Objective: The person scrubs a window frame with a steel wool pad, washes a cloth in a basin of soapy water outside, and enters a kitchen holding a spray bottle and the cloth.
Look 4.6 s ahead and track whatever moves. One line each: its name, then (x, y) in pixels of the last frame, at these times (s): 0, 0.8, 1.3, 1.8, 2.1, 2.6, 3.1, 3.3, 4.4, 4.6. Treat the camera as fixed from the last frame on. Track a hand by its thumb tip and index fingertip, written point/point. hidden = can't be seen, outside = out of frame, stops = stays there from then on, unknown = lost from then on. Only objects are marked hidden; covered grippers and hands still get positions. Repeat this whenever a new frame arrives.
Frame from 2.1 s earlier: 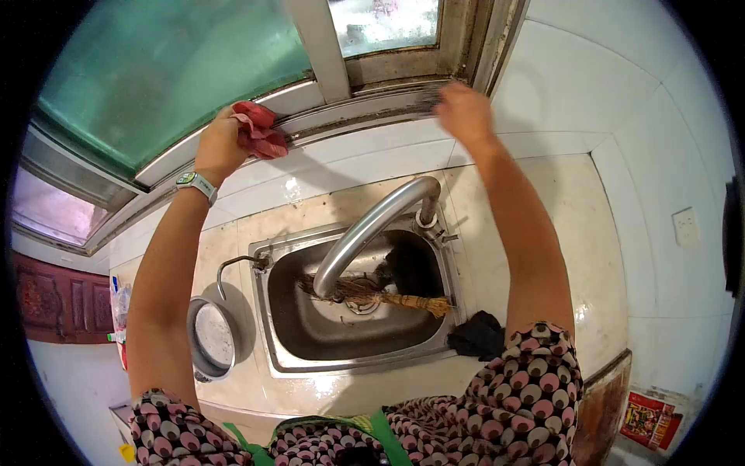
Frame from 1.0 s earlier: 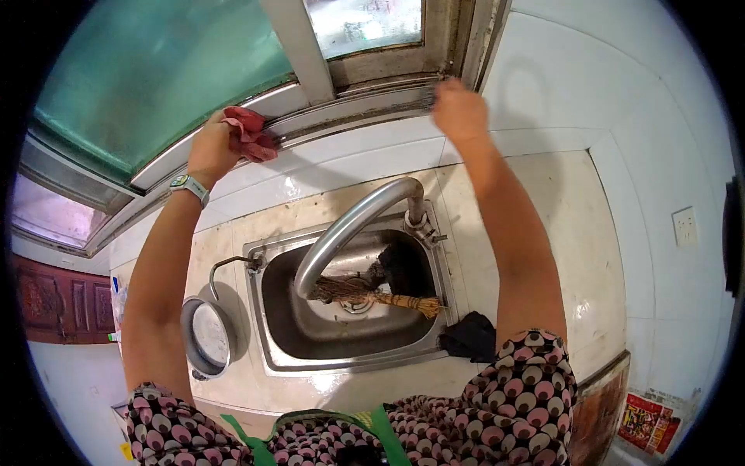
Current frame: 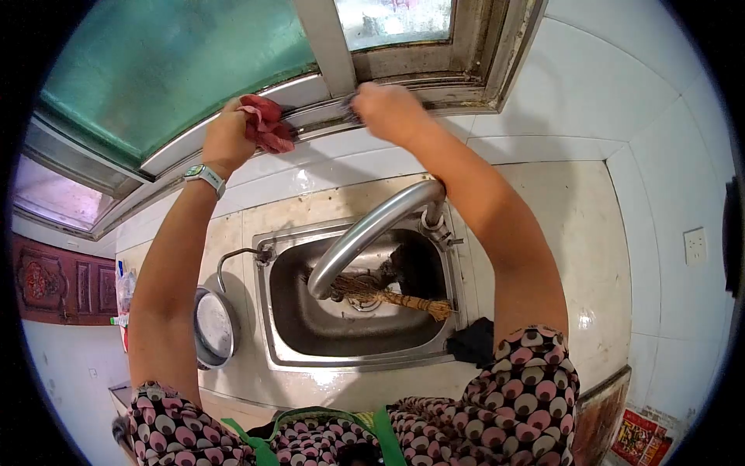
pink cloth: (267, 123) (264, 123) (263, 123) (263, 123) (261, 124) (258, 124) (261, 124) (259, 126) (252, 126) (210, 139)
steel wool pad: (350, 107) (485, 78) (497, 33) outside hidden (498, 25) hidden hidden outside (498, 39)
left hand: (258, 127)/(256, 115) (252, 132)/(252, 117) (253, 128)/(255, 113) (251, 133)/(252, 116) (250, 134)/(250, 121) (248, 135)/(250, 121) (250, 136)/(249, 121) (247, 137)/(250, 122) (241, 140)/(245, 126) (211, 158)/(201, 144)
right hand: (368, 109)/(366, 107) (495, 84)/(499, 70) (498, 41)/(503, 36) outside unknown

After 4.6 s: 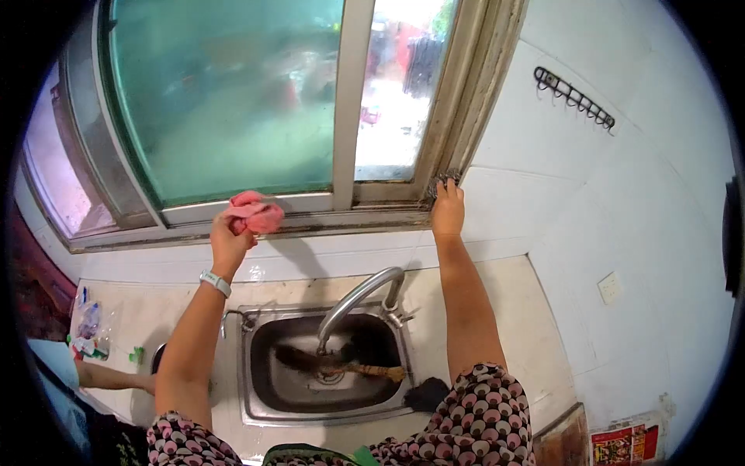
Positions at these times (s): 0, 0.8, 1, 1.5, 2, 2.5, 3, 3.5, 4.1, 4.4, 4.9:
pink cloth: (256, 214) (209, 377) (260, 373) (290, 416) (285, 438) (265, 453) outside outside (175, 444) (157, 426) (115, 294)
steel wool pad: (442, 183) (449, 278) (422, 295) (350, 343) (333, 365) (406, 372) (446, 408) (405, 395) (348, 372) (239, 287) (219, 214)
left hand: (253, 229)/(249, 215) (193, 367)/(197, 358) (247, 365)/(253, 358) (278, 403)/(285, 396) (271, 424)/(285, 425) (248, 446)/(264, 444) outside outside (161, 438)/(166, 439) (149, 425)/(153, 425) (108, 290)/(110, 291)
right hand: (444, 195)/(442, 179) (460, 287)/(453, 277) (433, 304)/(424, 296) (367, 345)/(356, 335) (345, 369)/(341, 365) (405, 369)/(407, 371) (444, 402)/(441, 405) (435, 421)/(432, 422) (347, 368)/(346, 365) (241, 288)/(240, 286) (220, 214)/(220, 213)

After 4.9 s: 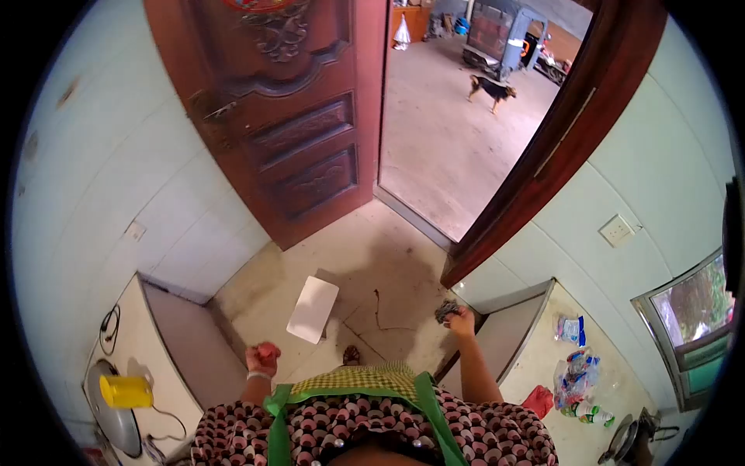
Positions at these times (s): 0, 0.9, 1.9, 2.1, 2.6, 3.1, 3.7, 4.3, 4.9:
pink cloth: (267, 352) (363, 153) (426, 101) (426, 113) (516, 118) (561, 129) (611, 144) (631, 160) (658, 182)
steel wool pad: (447, 311) (455, 156) (534, 163) (555, 161) (562, 202) (612, 208) (643, 211) (663, 223) (674, 214)
left hand: (257, 345)/(260, 347) (358, 149)/(359, 146) (425, 96)/(421, 97) (427, 110)/(426, 109) (517, 115)/(519, 117) (561, 126)/(560, 126) (611, 143)/(612, 143) (631, 158)/(633, 161) (659, 181)/(659, 184)
right hand: (449, 313)/(448, 309) (456, 155)/(455, 154) (539, 162)/(537, 161) (561, 162)/(558, 161) (570, 207)/(568, 204) (617, 211)/(616, 208) (645, 214)/(645, 213) (664, 225)/(663, 225) (675, 216)/(675, 215)

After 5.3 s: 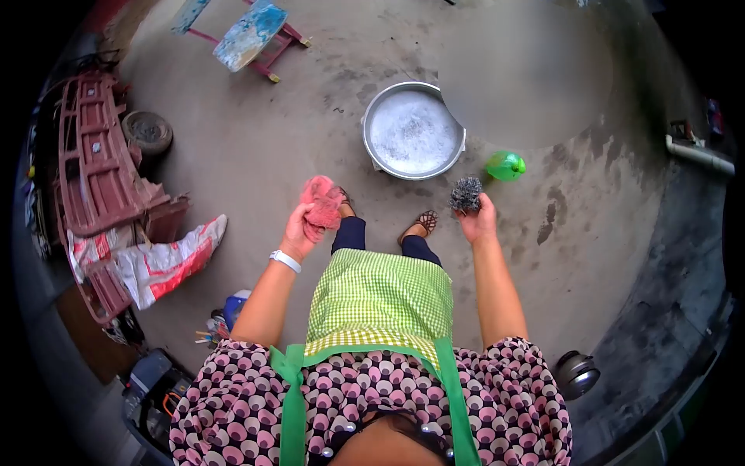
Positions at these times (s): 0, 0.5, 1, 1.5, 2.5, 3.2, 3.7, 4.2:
pink cloth: (321, 205) (372, 145) (386, 139) (406, 129) (397, 134) (404, 132) (407, 127) (400, 135)
steel wool pad: (467, 195) (437, 139) (416, 129) (420, 118) stops
left hand: (310, 200)/(320, 192) (367, 141)/(372, 136) (382, 141)/(383, 132) (397, 126)/(390, 117) (395, 121)/(407, 125) (401, 132)/(403, 134) (392, 128)/(388, 121) (394, 130)/(405, 135)
right hand: (480, 190)/(468, 183) (439, 139)/(448, 137) (424, 138)/(416, 132) (416, 136)/(411, 126) (403, 136)/(401, 130) (407, 123)/(405, 122) (410, 148)/(409, 141) (404, 142)/(401, 136)

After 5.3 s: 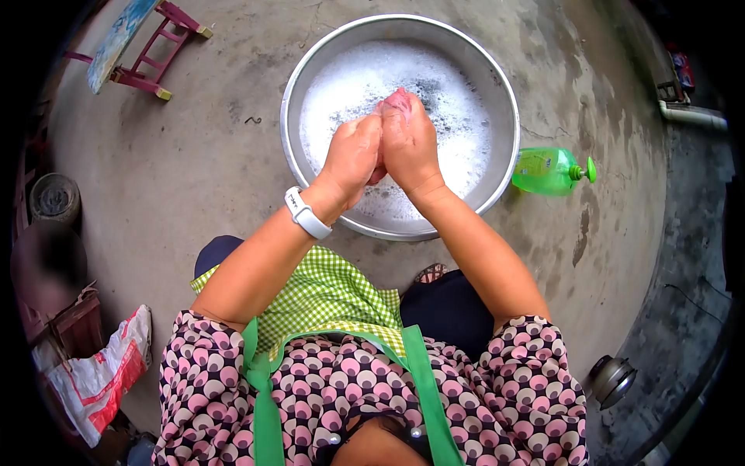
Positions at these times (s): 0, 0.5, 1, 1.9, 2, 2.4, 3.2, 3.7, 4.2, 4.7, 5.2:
pink cloth: (393, 112) (393, 108) (378, 118) (361, 137) (365, 134) (375, 149) (376, 120) (366, 142) (365, 119) (386, 146) (377, 134)
left hand: (383, 115)/(393, 135) (323, 90)/(329, 93) (362, 131)/(369, 139) (363, 109)/(383, 115) (363, 111)/(382, 117) (365, 110)/(385, 132) (364, 130)/(355, 138) (356, 111)/(384, 117) (346, 102)/(378, 116) (367, 111)/(387, 125) (324, 85)/(344, 89)
right hand: (393, 105)/(388, 104) (427, 120)/(447, 97) (379, 181)/(375, 165) (356, 132)/(361, 115) (360, 128)/(364, 114) (382, 112)/(381, 120) (413, 170)/(403, 147) (403, 141)/(378, 123) (361, 124)/(359, 108) (401, 99)/(389, 123) (408, 164)/(395, 139)

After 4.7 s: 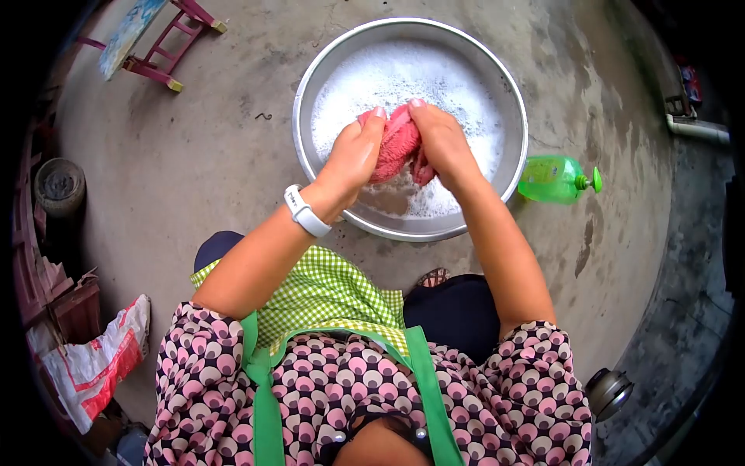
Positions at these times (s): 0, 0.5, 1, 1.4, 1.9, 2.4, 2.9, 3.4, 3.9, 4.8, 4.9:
pink cloth: (397, 143) (389, 131) (396, 158) (437, 126) (385, 104) (416, 114) (391, 152) (404, 167) (406, 175) (376, 107) (352, 92)
left hand: (380, 108)/(399, 123) (339, 80)/(358, 85) (414, 186)/(420, 123) (419, 148)/(419, 125) (365, 89)/(380, 70) (388, 140)/(408, 134) (411, 152)/(415, 139) (394, 136)/(450, 162) (429, 192)/(429, 174) (397, 130)/(372, 81) (391, 116)/(373, 96)
right hand: (414, 97)/(401, 121) (417, 163)/(406, 138) (404, 179)/(397, 161) (522, 135)/(523, 122) (397, 138)/(399, 108) (454, 117)/(449, 88) (414, 165)/(391, 113) (431, 123)/(394, 83) (404, 143)/(382, 138) (434, 76)/(439, 63) (438, 92)/(452, 66)

